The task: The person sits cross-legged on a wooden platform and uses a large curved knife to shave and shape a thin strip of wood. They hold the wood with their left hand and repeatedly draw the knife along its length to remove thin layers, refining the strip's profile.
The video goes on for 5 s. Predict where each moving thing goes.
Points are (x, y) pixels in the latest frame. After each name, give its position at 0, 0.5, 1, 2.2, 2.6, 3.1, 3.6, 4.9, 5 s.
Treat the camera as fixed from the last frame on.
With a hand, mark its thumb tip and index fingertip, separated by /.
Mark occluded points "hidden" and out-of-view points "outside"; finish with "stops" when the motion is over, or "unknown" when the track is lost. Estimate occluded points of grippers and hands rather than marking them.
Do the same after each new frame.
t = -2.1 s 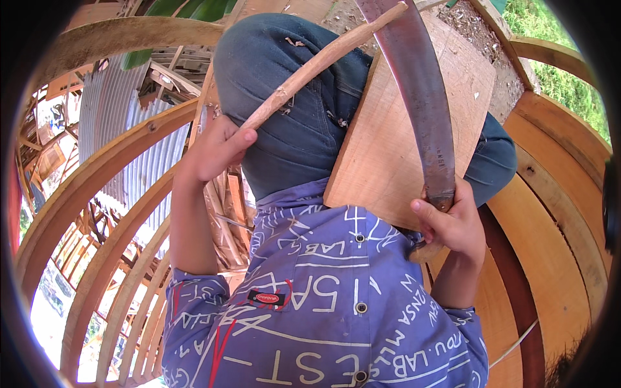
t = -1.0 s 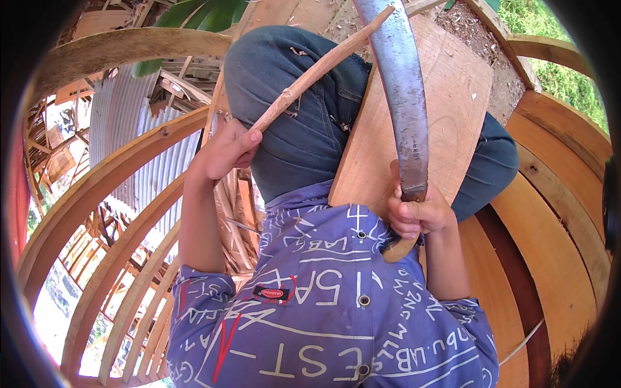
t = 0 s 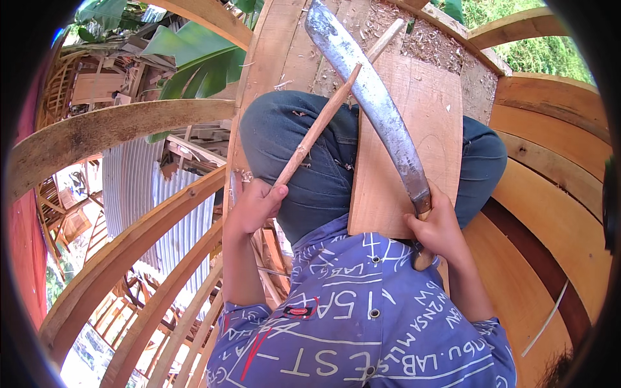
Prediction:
large curved knife: (385, 121) (379, 119) (374, 124) (367, 117) (364, 115) (367, 117) (380, 118) (389, 116) (393, 114)
right hand: (413, 213)/(411, 188) (406, 214)/(404, 190) (418, 216)/(413, 190) (392, 211)/(405, 216) (387, 203)/(400, 213) (387, 208)/(399, 219) (407, 207)/(419, 217) (425, 202)/(427, 188) (432, 196)/(435, 184)

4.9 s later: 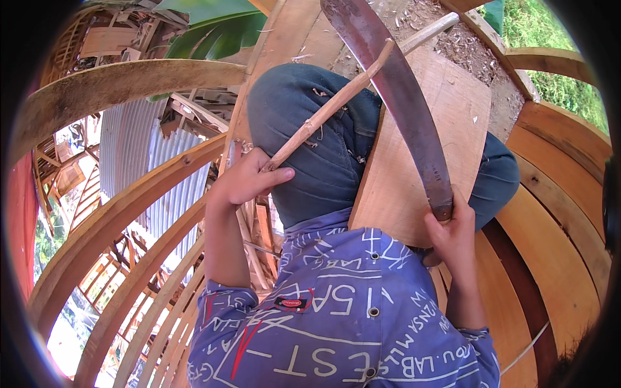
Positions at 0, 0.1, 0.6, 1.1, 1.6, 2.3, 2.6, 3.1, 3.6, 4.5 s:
large curved knife: (413, 114) (418, 113) (412, 123) (408, 124) (402, 125) (400, 100) (449, 87) (410, 46) (399, 58) (454, 33)
thin wooden strip: (349, 92) (347, 91) (348, 96) (341, 93) (335, 83) (345, 76) (367, 67) (397, 50) (406, 68) (420, 78)
left hand: (291, 172)/(267, 189) (292, 171)/(267, 189) (292, 174)/(267, 189) (292, 172)/(273, 184) (288, 168)/(271, 179) (295, 171)/(268, 195) (306, 181)/(276, 195) (341, 167)/(308, 190) (344, 197)/(314, 204) (357, 203)/(331, 221)
right hand: (432, 212)/(437, 198) (440, 207)/(445, 196) (423, 225)/(429, 206) (412, 223)/(409, 204) (410, 231)/(411, 222) (414, 208)/(426, 215) (452, 196)/(462, 205) (473, 199)/(485, 206) (495, 165)/(503, 173) (519, 140)/(523, 142)

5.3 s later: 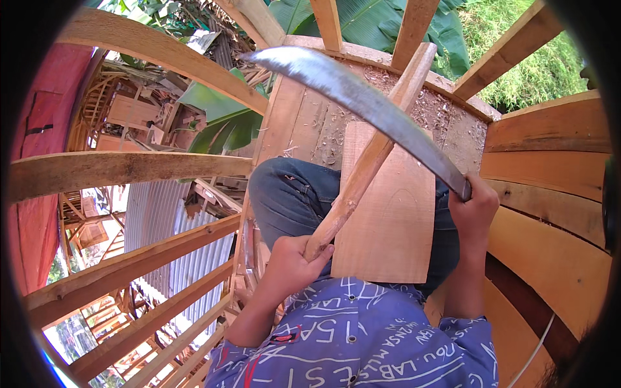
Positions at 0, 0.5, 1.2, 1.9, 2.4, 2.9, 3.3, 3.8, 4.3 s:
large curved knife: (383, 114) (348, 166) (449, 87) (428, 101) (428, 108) (354, 191) (346, 171) (356, 185) (340, 202)
thin wooden strip: (371, 158) (397, 171) (389, 174) (396, 173) (402, 168) (388, 165) (392, 159) (385, 166) (381, 170)
left hand: (333, 248)/(320, 254) (353, 250)/(339, 252) (344, 258)/(332, 264) (360, 245)/(348, 253) (360, 245)/(347, 254) (354, 256)/(330, 269) (343, 265)/(322, 274) (331, 279)/(314, 285) (334, 265)/(322, 268)
right hand: (457, 180)/(464, 186) (443, 190)/(453, 203) (471, 180)/(477, 192) (459, 183)/(465, 190) (475, 167)/(481, 180) (447, 190)/(456, 197) (450, 199)/(458, 203) (462, 190)/(470, 203) (445, 204)/(453, 210)

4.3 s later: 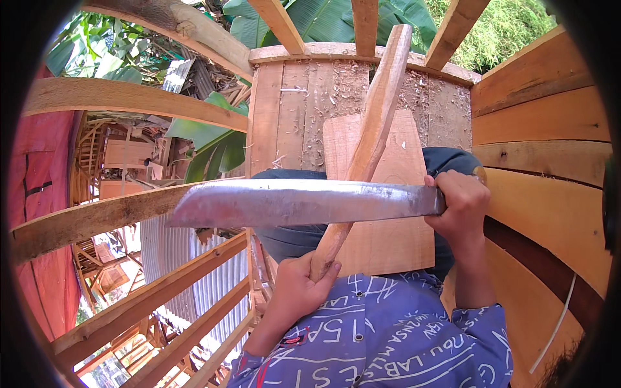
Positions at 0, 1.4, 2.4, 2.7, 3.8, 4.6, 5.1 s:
large curved knife: (330, 202) (349, 181) (372, 118) (329, 199) (316, 220) (350, 131) (380, 114)
thin wooden strip: (365, 161) (354, 159) (337, 171) (358, 171) (352, 179) (349, 183) (339, 173)
left hand: (336, 266)/(325, 270) (327, 276)/(318, 276) (318, 284)/(304, 296) (323, 298)/(306, 309) (325, 288)/(310, 300) (325, 284)/(312, 293) (324, 275)/(312, 286)
right hand: (438, 181)/(448, 186) (441, 174)/(453, 185) (453, 187)/(461, 186) (433, 200)/(443, 204) (419, 205)/(425, 203) (440, 190)/(445, 184) (451, 174)/(454, 168)

